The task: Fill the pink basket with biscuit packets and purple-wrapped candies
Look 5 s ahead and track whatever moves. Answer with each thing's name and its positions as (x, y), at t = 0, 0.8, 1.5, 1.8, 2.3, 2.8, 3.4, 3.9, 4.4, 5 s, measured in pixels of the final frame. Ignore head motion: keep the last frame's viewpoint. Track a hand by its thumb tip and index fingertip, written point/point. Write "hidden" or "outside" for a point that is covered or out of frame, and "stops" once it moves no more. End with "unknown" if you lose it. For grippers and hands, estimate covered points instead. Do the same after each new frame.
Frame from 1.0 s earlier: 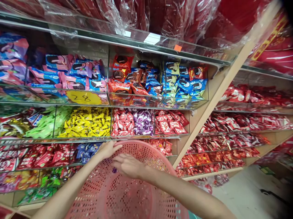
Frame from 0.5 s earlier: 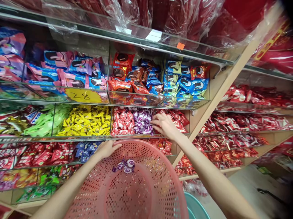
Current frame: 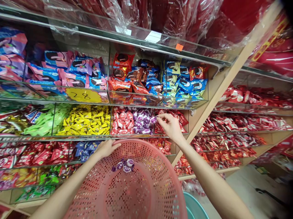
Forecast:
pink perforated plastic basket: (127, 188) (126, 195) (126, 190) (126, 189) (127, 188) (127, 188) (126, 192) (128, 189) (126, 191) (126, 189)
purple-wrapped candy: (153, 120) (131, 160) (129, 157) hidden hidden hidden hidden hidden hidden hidden
purple-wrapped candy: hidden hidden hidden hidden hidden (140, 122) (141, 125) (134, 151) (126, 159) hidden
right hand: (157, 119)/(156, 119) (131, 158)/(131, 158) (135, 154)/(135, 152) (146, 136)/(144, 135) (137, 126)/(141, 125) (138, 125)/(143, 124) (144, 127)/(147, 123) (137, 151)/(137, 151) (125, 160)/(128, 160) (119, 161)/(120, 158)

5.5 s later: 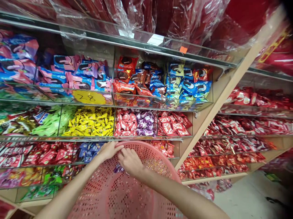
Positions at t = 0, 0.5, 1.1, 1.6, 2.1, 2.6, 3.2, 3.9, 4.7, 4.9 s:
pink perforated plastic basket: (128, 189) (130, 183) (128, 196) (129, 194) (131, 183) (131, 182) (131, 181) (130, 183) (130, 187) (130, 190)
purple-wrapped candy: hidden (144, 120) (139, 162) (138, 162) (136, 161) hidden hidden hidden hidden hidden
right hand: (121, 159)/(121, 158) (143, 120)/(146, 124) (141, 156)/(144, 161) (143, 160)/(143, 162) (142, 161)/(139, 162) (141, 157)/(144, 162) (151, 148)/(151, 157) (156, 145)/(154, 146) (151, 136)/(151, 127) (152, 136)/(151, 130)

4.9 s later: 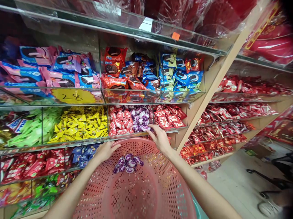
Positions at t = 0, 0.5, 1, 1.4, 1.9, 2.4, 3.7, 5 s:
pink perforated plastic basket: (132, 187) (132, 188) (132, 183) (131, 181) (132, 181) (132, 188) (133, 185) (134, 179)
purple-wrapped candy: (146, 128) (136, 152) (132, 154) hidden hidden hidden hidden hidden
purple-wrapped candy: hidden hidden hidden hidden (136, 124) (140, 119) hidden hidden
right hand: (148, 131)/(147, 125) (141, 154)/(139, 150) (138, 155)/(136, 154) (137, 155)/(136, 154) (135, 129)/(133, 126) (145, 120)/(142, 118) (143, 148)/(140, 149) (143, 124)/(141, 120)

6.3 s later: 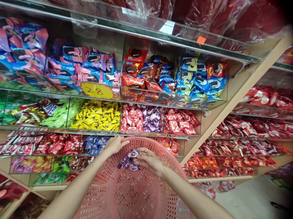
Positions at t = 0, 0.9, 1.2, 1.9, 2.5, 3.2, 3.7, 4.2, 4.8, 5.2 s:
pink perforated plastic basket: (134, 186) (134, 186) (134, 185) (133, 186) (134, 183) (137, 175) (136, 176) (135, 180) (135, 188) (134, 189)
purple-wrapped candy: hidden hidden hidden hidden hidden hidden (150, 115) (152, 128) (147, 144) (142, 155)
right hand: (138, 156)/(138, 151) (139, 156)/(138, 158) (136, 163)/(137, 162) (135, 169)/(138, 168) unknown

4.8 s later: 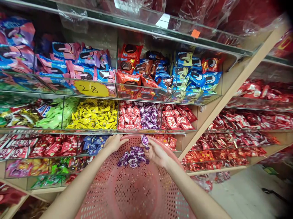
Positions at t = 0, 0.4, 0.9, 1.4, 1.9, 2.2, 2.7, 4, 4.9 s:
pink perforated plastic basket: (135, 184) (134, 185) (133, 186) (132, 183) (136, 174) (135, 175) (136, 175) (134, 173) (137, 164)
purple-wrapped candy: (145, 141) (140, 151) (135, 154) hidden hidden hidden hidden hidden hidden
purple-wrapped candy: hidden hidden hidden hidden hidden hidden (156, 113) (136, 146) hidden
right hand: (147, 138)/(144, 142) (141, 144)/(137, 150) (133, 160)/(135, 152) (133, 158)/(133, 149) (148, 127)/(148, 123) (153, 115)/(156, 116) (158, 110)/(159, 113) (136, 145)/(134, 147) (150, 112)/(149, 111)

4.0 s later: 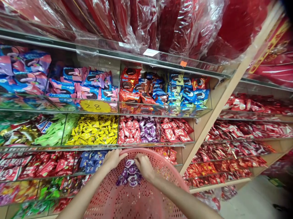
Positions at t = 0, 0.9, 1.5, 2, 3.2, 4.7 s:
pink perforated plastic basket: (136, 193) (138, 182) (135, 188) (137, 214) (150, 215) (144, 210)
purple-wrapped candy: hidden (147, 121) (170, 157) (144, 170) hidden hidden
left hand: (127, 153)/(122, 154) (127, 153)/(122, 154) (128, 154)/(122, 155) (130, 160)/(124, 160) (137, 177)/(132, 176) (134, 171)/(129, 171)
right hand: (136, 159)/(135, 162) (150, 125)/(149, 125) (169, 162)/(172, 154) (146, 175)/(145, 171) (160, 205)/(155, 192) (152, 183)/(154, 178)

